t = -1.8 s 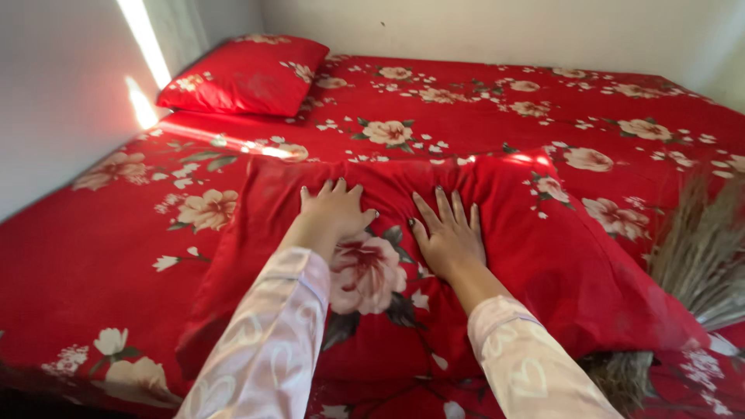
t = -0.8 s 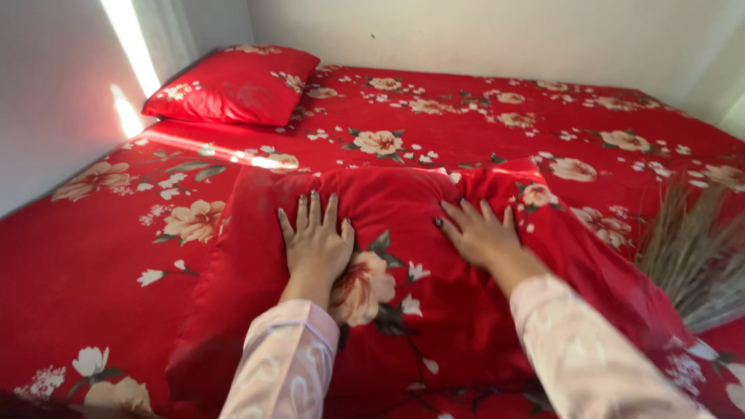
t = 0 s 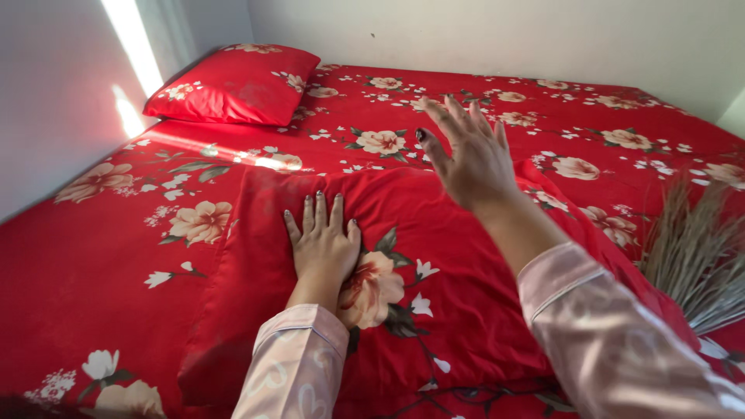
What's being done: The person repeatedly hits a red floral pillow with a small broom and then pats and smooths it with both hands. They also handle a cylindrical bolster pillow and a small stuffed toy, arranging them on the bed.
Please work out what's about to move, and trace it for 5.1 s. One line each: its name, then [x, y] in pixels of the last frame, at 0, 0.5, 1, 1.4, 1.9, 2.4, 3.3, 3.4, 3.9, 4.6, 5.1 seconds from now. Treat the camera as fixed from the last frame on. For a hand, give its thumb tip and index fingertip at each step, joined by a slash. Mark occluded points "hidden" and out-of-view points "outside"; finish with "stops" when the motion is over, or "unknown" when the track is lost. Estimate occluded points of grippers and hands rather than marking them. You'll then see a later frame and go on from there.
red floral pillow: [413, 277] [410, 283] [409, 274] [417, 276] [415, 293] [415, 291] [408, 269] [417, 277] [419, 278] [412, 283] [412, 283]
left hand: [350, 223]/[334, 194] [354, 224]/[336, 195] [354, 221]/[337, 192] [358, 225]/[339, 193] [489, 241]/[473, 196] [444, 200]/[430, 157] [351, 180]/[322, 154] [353, 168]/[326, 132] [370, 185]/[334, 144] [462, 193]/[442, 146] [484, 196]/[462, 152]
right hand: [423, 149]/[429, 113] [377, 168]/[380, 141] [373, 200]/[377, 180] [438, 230]/[440, 202] [506, 237]/[518, 206] [484, 209]/[496, 166] [397, 175]/[405, 147] [384, 170]/[391, 136] [390, 169]/[398, 145] [482, 168]/[492, 147] [500, 179]/[510, 156]

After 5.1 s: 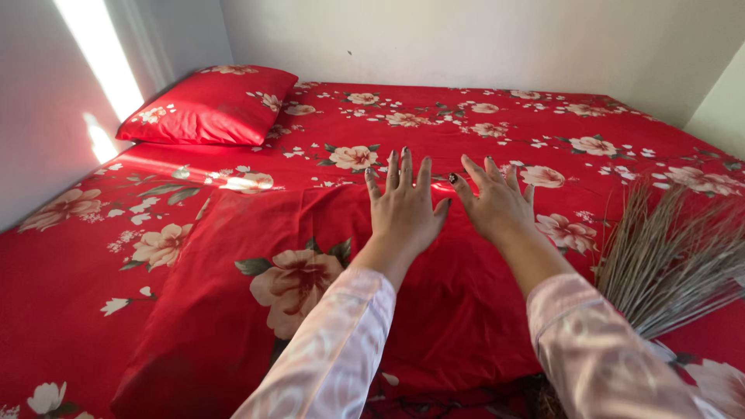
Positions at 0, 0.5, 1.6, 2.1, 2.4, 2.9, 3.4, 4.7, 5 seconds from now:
red floral pillow: [361, 293] [372, 293] [373, 294] [379, 281] [373, 279] [366, 281] [385, 287] [208, 97] [83, 124]
left hand: [441, 207]/[419, 164] [312, 228]/[287, 201] [269, 187]/[249, 145] [322, 205]/[309, 188] [383, 206]/[365, 183] [417, 217]/[403, 182] [392, 266]/[372, 225] [223, 119]/[190, 80] [186, 155]/[161, 120]
right hand: [457, 189]/[469, 165] [462, 233]/[474, 209] [406, 179]/[419, 159] [344, 209]/[351, 189] [404, 193]/[416, 171] [435, 211]/[444, 184] [443, 260]/[447, 234] [235, 97]/[236, 98] [191, 126]/[181, 137]

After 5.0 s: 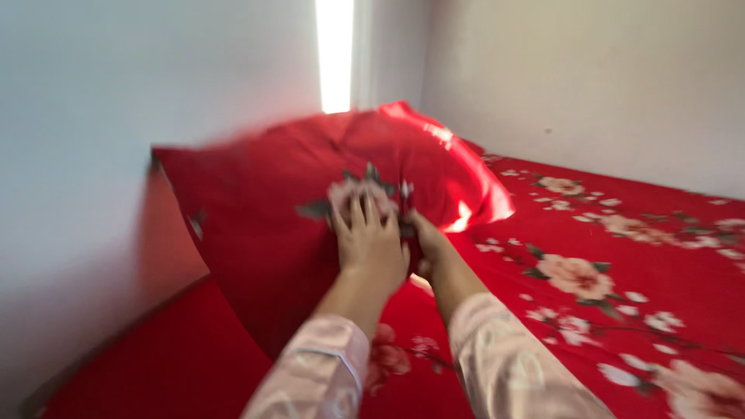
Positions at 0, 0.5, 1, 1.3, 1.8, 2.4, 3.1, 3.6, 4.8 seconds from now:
red floral pillow: [326, 204] [307, 247] [298, 239] [302, 256] stops
left hand: [405, 248]/[388, 204] [371, 291]/[358, 278] [390, 308]/[383, 277] [493, 360]/[486, 296] outside outside outside unknown
right hand: [403, 208]/[390, 218] [362, 273]/[390, 261] [403, 296]/[409, 272] [505, 327]/[500, 314] outside outside outside unknown

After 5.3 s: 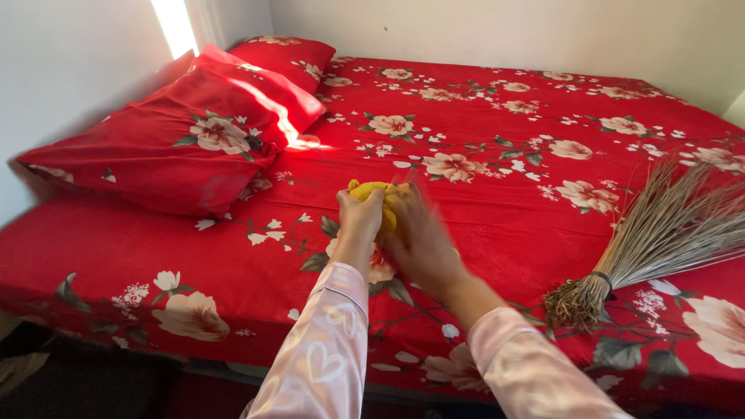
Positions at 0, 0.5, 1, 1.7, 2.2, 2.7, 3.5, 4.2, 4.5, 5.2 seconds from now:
yellow and red stuffed bear: [382, 219] [412, 206] [357, 183] [365, 188] [289, 99] [205, 27] [185, 114] stops
left hand: [378, 195]/[354, 196] [398, 187]/[385, 178] [343, 170]/[309, 185] [330, 175]/[339, 178] [261, 80]/[235, 99] [169, 9]/[161, 20] [340, 106]/[332, 104] outside outside unknown
right hand: [387, 238]/[393, 193] [455, 220]/[453, 215] [435, 249]/[432, 227] [387, 176]/[385, 174] [267, 96]/[275, 89] [184, 37]/[194, 11] [327, 117]/[338, 109] outside outside unknown

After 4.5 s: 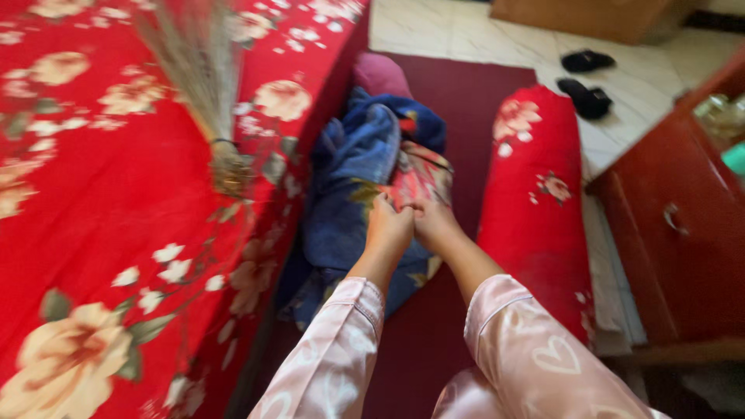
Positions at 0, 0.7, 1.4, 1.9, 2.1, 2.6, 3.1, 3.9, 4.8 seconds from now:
red floral bolster: [536, 215] [582, 237] [507, 192] outside outside outside outside outside outside
left hand: [410, 203]/[381, 187] [561, 297]/[536, 277] [480, 152]/[447, 147] outside outside outside outside outside outside
right hand: [405, 220]/[405, 209] [558, 303]/[624, 315] [545, 124]/[551, 149] outside outside outside outside outside outside

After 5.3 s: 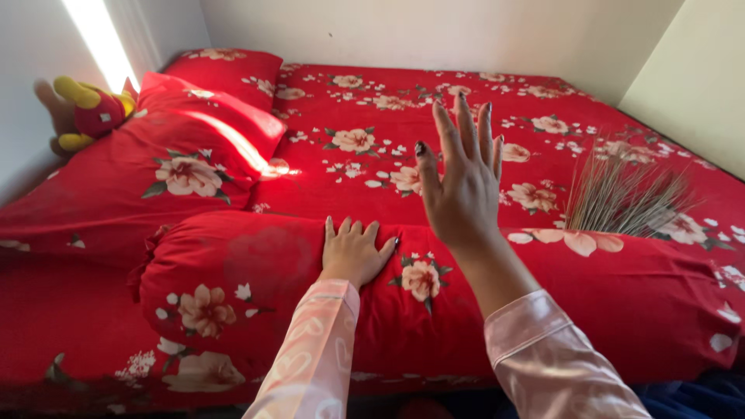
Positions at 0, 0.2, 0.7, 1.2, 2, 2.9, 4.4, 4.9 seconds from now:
red floral bolster: [431, 297] [434, 300] [442, 287] [351, 232] [336, 242] [346, 240] [360, 239] [336, 240]
left hand: [393, 239]/[372, 221] [387, 241]/[366, 228] [366, 206]/[366, 206] [326, 175]/[298, 144] [326, 217]/[300, 188] [333, 222]/[304, 193] [233, 172]/[188, 139] [317, 218]/[296, 192]
right hand: [424, 169]/[441, 134] [397, 243]/[415, 223] [461, 198]/[476, 211] [389, 177]/[402, 157] [410, 183]/[418, 166] [347, 226]/[351, 191] stops

